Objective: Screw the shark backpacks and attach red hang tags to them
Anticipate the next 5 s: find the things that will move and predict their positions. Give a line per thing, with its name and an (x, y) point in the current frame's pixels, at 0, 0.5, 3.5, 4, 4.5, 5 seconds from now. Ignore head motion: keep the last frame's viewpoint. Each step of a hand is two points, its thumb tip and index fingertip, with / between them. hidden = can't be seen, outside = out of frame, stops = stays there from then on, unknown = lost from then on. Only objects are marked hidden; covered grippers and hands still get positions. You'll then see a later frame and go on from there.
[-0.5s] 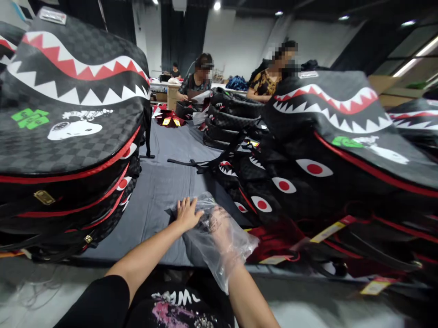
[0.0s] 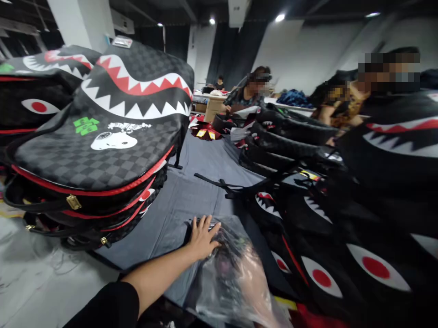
black checkered shark backpack: (113, 123) (113, 123) hidden (202, 245) (213, 244) (178, 263)
clear plastic bag of parts: (229, 273) (234, 234) hidden hidden hidden (220, 194)
green electric screwdriver: hidden hidden (249, 283) (250, 293) (250, 302) (251, 311)
left hand: (221, 245)/(220, 224) (218, 215)/(217, 200) unknown

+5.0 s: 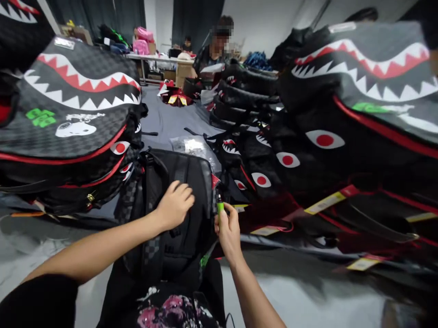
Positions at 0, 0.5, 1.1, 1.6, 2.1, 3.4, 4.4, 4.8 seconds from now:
black checkered shark backpack: (171, 214) (177, 205) (170, 195) (166, 189) (166, 186) (168, 192) (181, 241) (187, 230)
green electric screwdriver: (220, 206) (221, 214) (223, 210) (220, 202) (220, 199) (219, 198) (193, 217) (200, 232)
left hand: (190, 204)/(193, 199) (212, 196)/(205, 191) (203, 196)/(197, 196) (201, 196)/(195, 197) (200, 195)/(195, 196) (201, 194)/(195, 195) (170, 206)/(172, 201) (184, 190)/(189, 168)
right hand: (222, 211)/(225, 203) (225, 215)/(224, 202) (214, 199)/(211, 197) (207, 192)/(204, 199) (207, 191)/(204, 197) (206, 189)/(205, 196) (183, 207)/(176, 200) (187, 217)/(180, 210)

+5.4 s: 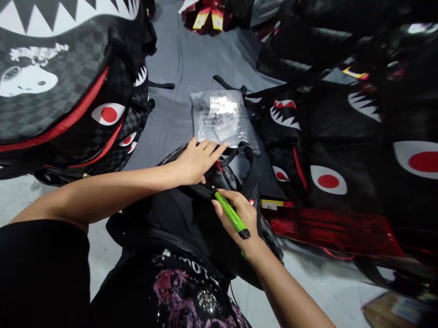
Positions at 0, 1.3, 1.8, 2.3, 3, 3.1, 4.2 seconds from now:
green electric screwdriver: (231, 214) (222, 195) (214, 190) (209, 189) (211, 189) (215, 193) (188, 191)
left hand: (206, 179)/(227, 144) (206, 171)/(220, 146) (206, 172)/(219, 148) (207, 170)/(220, 147) (206, 172)/(221, 146) (199, 173)/(217, 144) (176, 171)/(197, 144)
right hand: (214, 201)/(218, 195) (216, 194)/(209, 187) (207, 189)/(203, 183) (202, 186)/(201, 182) (204, 187)/(202, 183) (205, 188)/(205, 186) (179, 190)/(180, 181)

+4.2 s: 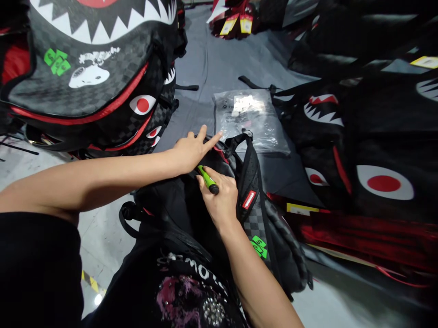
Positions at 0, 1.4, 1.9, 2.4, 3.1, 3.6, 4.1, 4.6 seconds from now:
black checkered shark backpack: (216, 219) (214, 219) (213, 220) (212, 215) (201, 211) (208, 195) stops
clear plastic bag of parts: (248, 119) (248, 119) (248, 119) (248, 119) (248, 119) (255, 118) (249, 128) (265, 114)
green electric screwdriver: (208, 179) (203, 171) (205, 172) (203, 171) (302, 170) hidden hidden hidden
left hand: (196, 161)/(220, 135) (189, 157)/(220, 134) (194, 160)/(220, 133) (194, 158)/(219, 134) (188, 153)/(214, 134) (250, 86)/(249, 78) (260, 75)/(254, 80) (283, 45)/(281, 50)
right hand: (199, 177)/(200, 169) (198, 170)/(196, 162) (196, 168)/(194, 161) (196, 169)/(194, 160) (276, 149)/(261, 143) (252, 156)/(247, 147) (251, 153)/(250, 144) (252, 150)/(268, 135)

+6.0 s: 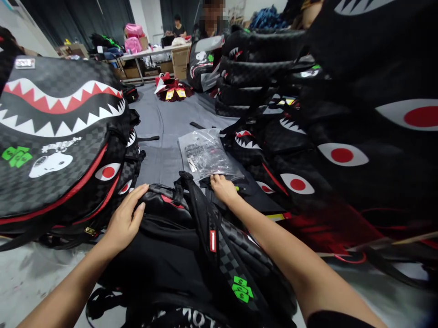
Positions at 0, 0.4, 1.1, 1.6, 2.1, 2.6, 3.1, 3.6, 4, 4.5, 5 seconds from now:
black checkered shark backpack: (192, 255) (191, 254) (190, 252) (188, 256) (188, 256) (184, 258) (179, 267) (179, 267) (181, 265) (171, 266) (170, 262)
green electric screwdriver: (234, 189) (239, 188) (244, 189) (245, 192) (246, 195) (247, 188) (229, 206) (224, 231) (192, 218) (160, 220) (140, 215)
black card with pink print: hidden hidden hidden hidden hidden (220, 183) (198, 203) (184, 220) (167, 214) hidden hidden
left hand: (143, 206)/(149, 187) (145, 204)/(150, 185) (145, 203)/(151, 185) (145, 205)/(150, 186) (144, 205)/(150, 186) (149, 208)/(150, 194) (188, 207)/(189, 200) (165, 227)/(172, 225) (143, 227)/(145, 215) (137, 228)/(124, 202) (134, 229)/(125, 202)
right hand: (215, 185)/(212, 177) (216, 186)/(215, 185) (218, 183)/(217, 181) (225, 194)/(220, 182) (220, 190)/(219, 187) (231, 184)/(231, 182) (210, 200)/(208, 193) (197, 226)/(198, 227) (180, 212)/(176, 208) (163, 220)/(160, 221) (142, 217)/(139, 213)

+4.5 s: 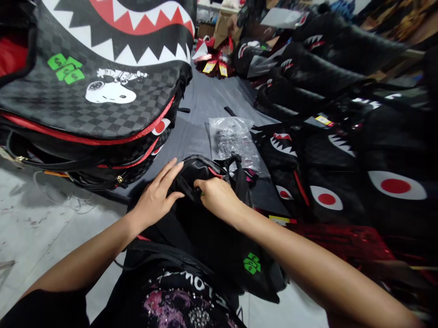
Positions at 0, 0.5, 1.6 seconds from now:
green electric screwdriver: (198, 190) (181, 180) outside
right hand: (204, 192)/(196, 191) (185, 183)/(179, 178) outside

